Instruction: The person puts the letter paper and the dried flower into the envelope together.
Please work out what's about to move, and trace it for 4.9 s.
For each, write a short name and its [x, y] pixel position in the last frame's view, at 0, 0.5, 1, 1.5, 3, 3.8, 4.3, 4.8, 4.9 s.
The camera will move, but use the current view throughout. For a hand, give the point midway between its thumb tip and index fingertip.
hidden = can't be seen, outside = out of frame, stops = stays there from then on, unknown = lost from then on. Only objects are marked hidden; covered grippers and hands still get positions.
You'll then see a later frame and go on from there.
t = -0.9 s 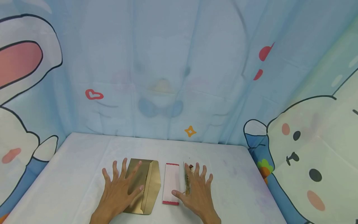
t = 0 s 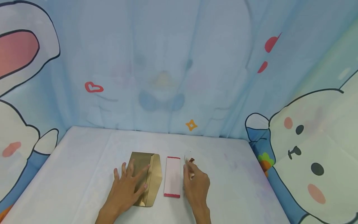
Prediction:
pink letter paper with red edges: [173, 177] [173, 177] [172, 175] [162, 177] [151, 177] [150, 177] [150, 168] hidden hidden
right hand: [194, 164] [185, 174] [189, 171] [179, 172] [167, 172] [162, 171] [161, 173] stops

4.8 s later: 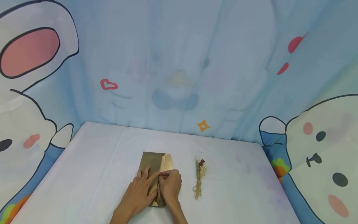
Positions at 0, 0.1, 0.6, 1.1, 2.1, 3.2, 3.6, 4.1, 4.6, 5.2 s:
small dried flower bouquet: [199, 177] [199, 177] [199, 177] [199, 177] [200, 178] [183, 176] [176, 176] [171, 178] [169, 178] [163, 178]
right hand: [171, 174] [171, 174] [176, 173] [210, 172] [212, 176] [194, 171] [188, 172] [182, 173] [180, 175] [174, 175]

